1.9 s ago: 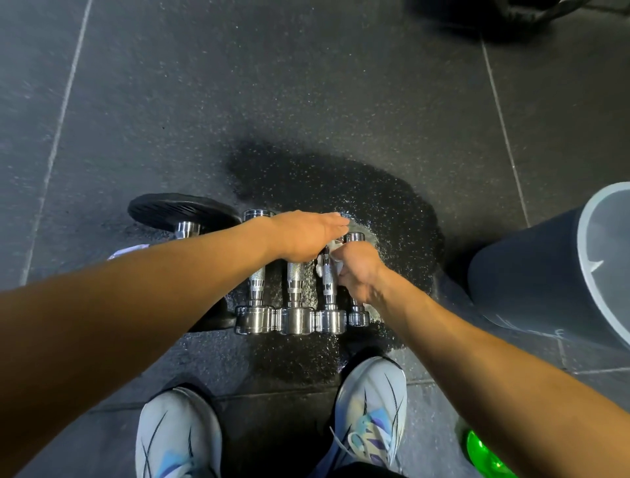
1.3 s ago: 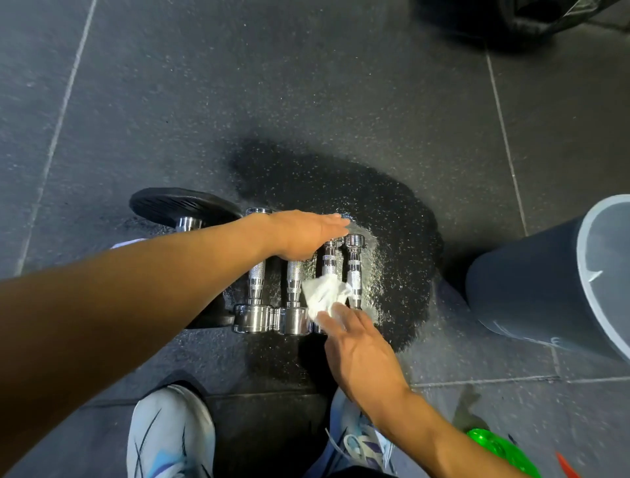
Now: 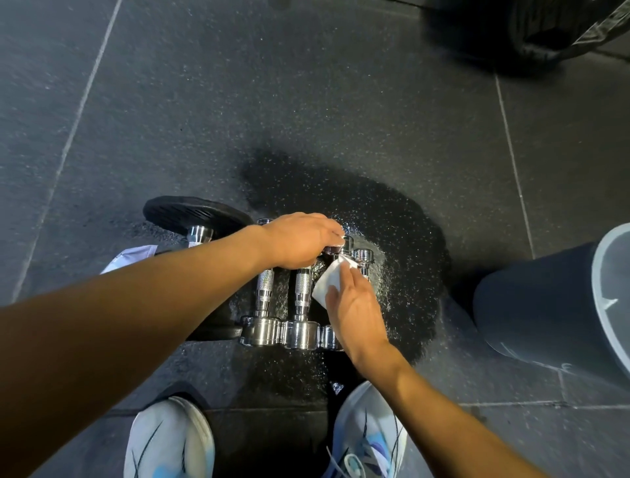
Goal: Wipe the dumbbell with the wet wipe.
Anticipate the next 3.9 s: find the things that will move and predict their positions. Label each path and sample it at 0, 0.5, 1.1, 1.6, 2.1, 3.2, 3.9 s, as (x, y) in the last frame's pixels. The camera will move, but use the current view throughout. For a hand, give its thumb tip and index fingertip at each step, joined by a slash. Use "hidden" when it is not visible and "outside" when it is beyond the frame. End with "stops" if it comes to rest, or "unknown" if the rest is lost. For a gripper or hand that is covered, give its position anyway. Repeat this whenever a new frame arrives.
white wet wipe: (331, 280) (327, 281) (331, 293) (337, 265) (339, 262) (343, 257) (340, 265)
left hand: (310, 247)/(345, 235) (306, 244)/(336, 241) (323, 239)/(322, 240) (335, 289)/(336, 300) (349, 274)/(342, 254) (352, 272)/(347, 251) (349, 296)/(346, 265)
right hand: (336, 282)/(347, 258) (346, 294)/(339, 260) (346, 308)/(346, 277) (338, 292)/(340, 265) (346, 281)/(336, 274) (342, 276)/(347, 250) (345, 308)/(338, 279)

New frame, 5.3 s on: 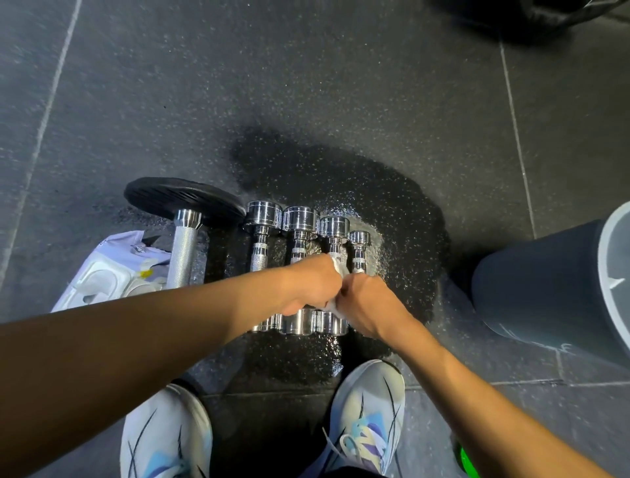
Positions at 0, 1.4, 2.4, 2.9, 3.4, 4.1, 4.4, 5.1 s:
white wet wipe: (337, 276) (338, 258) (330, 299) (338, 259) (338, 258) (334, 305) (348, 271) (342, 262)
left hand: (321, 295)/(337, 298) (329, 267)/(330, 272) (337, 262)/(338, 280) (333, 265)/(322, 258) (332, 271)/(331, 259) (327, 289)/(330, 279) (331, 265)/(332, 259) (333, 238)/(321, 242)
right hand: (347, 288)/(352, 297) (324, 280)/(337, 273) (329, 288)/(339, 275) (332, 278)/(340, 274) (330, 284)/(338, 285) (332, 296)/(340, 301) (353, 264)/(355, 273) (361, 255)/(376, 263)

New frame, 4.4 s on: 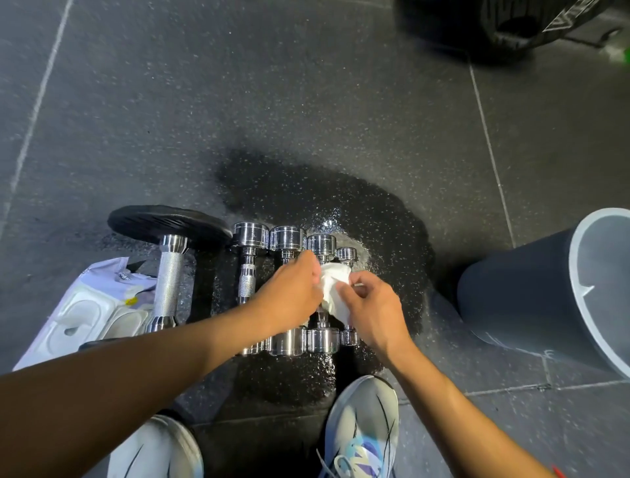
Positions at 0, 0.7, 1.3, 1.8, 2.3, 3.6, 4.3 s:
white wet wipe: (336, 289) (330, 281) (331, 294) (343, 284) (339, 291) (328, 288) (322, 274)
left hand: (319, 283)/(319, 278) (319, 257)/(308, 262) (322, 263)/(308, 258) (335, 269)/(315, 259) (322, 303)/(313, 291) (313, 272)/(321, 278) (319, 304)/(324, 299)
right hand: (340, 281)/(343, 290) (348, 272)/(363, 280) (362, 278)/(360, 286) (369, 287)/(361, 288) (360, 296)/(354, 285) (342, 305)/(327, 293) (337, 292)/(317, 288)

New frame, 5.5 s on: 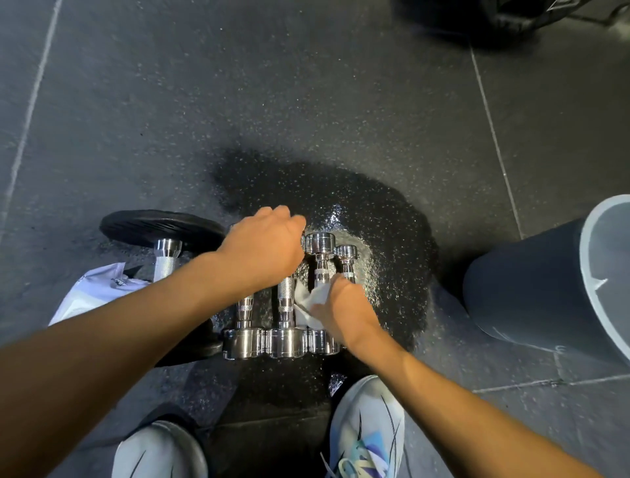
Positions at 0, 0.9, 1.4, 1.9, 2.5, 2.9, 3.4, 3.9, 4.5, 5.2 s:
white wet wipe: (311, 301) (311, 299) (310, 300) (311, 295) (311, 289) (307, 303) (312, 294) (302, 306) (314, 279) (314, 258)
left hand: (295, 241)/(296, 231) (272, 289)/(291, 271) (263, 297)/(292, 270) (265, 295)/(293, 270) (270, 290)/(295, 266) (275, 291)/(296, 267) (279, 284)/(295, 265) (280, 286)/(298, 264) (292, 290)/(301, 265) (291, 285)/(299, 267)
right hand: (317, 308)/(327, 302) (322, 297)/(334, 291) (320, 320)/(323, 299) (315, 270)/(325, 276) (327, 270)/(330, 272) (319, 320)/(332, 304) (326, 290)/(333, 290) (334, 322)/(334, 291) (327, 267)/(324, 275) (329, 266)/(324, 248)

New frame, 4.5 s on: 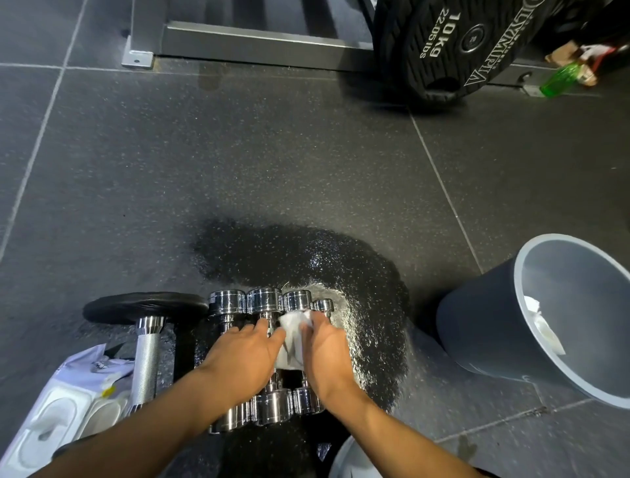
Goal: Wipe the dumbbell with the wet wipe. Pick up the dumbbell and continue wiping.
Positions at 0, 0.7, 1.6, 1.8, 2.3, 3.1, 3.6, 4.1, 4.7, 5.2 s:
white wet wipe: (293, 337) (292, 316) (327, 302) (324, 322) (328, 335) (343, 297) hidden hidden hidden hidden
smallest chrome dumbbell: (324, 311) (324, 311) (324, 311) (324, 311) (324, 349) (368, 309) hidden hidden hidden hidden
left hand: (272, 351)/(280, 324) (271, 347)/(278, 327) (268, 343)/(276, 328) (268, 342)/(275, 330) (266, 346)/(276, 328) (265, 326)/(266, 320) unknown
right hand: (304, 324)/(303, 331) (307, 322)/(301, 305) (343, 303)/(332, 304) (341, 319)/(335, 335) (321, 340)/(333, 332) (341, 266)/(338, 291) unknown

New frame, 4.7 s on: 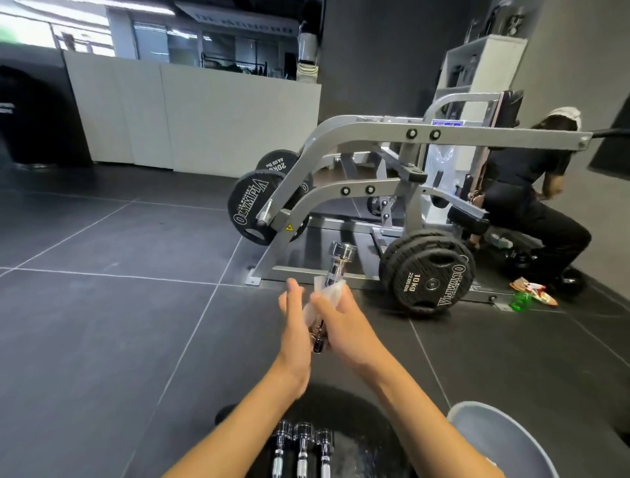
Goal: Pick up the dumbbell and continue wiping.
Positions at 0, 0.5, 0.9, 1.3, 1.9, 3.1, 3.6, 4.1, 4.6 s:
white wet wipe: (323, 299) (324, 318) (334, 330) (329, 334) (319, 324) (330, 367) (334, 345) (342, 323) (352, 302)
smallest chrome dumbbell: (329, 298) (332, 319) (344, 324) (344, 331) (321, 328) (338, 357) (340, 339) (342, 317) (338, 302)
left hand: (299, 279)/(313, 289) (288, 295)/(319, 314) (303, 305)/(312, 314) (298, 303)/(305, 310) (291, 318)/(309, 328) (307, 361)/(306, 343) (309, 323)/(323, 342) (307, 290)/(309, 300) (313, 302)/(315, 309)
right hand: (313, 295)/(316, 300) (339, 307)/(322, 308) (346, 289)/(347, 308) (350, 283)/(357, 313) (329, 320)/(315, 310) (318, 336)/(330, 351) (330, 305)/(351, 330) (344, 290)/(347, 301) (366, 292)/(329, 275)

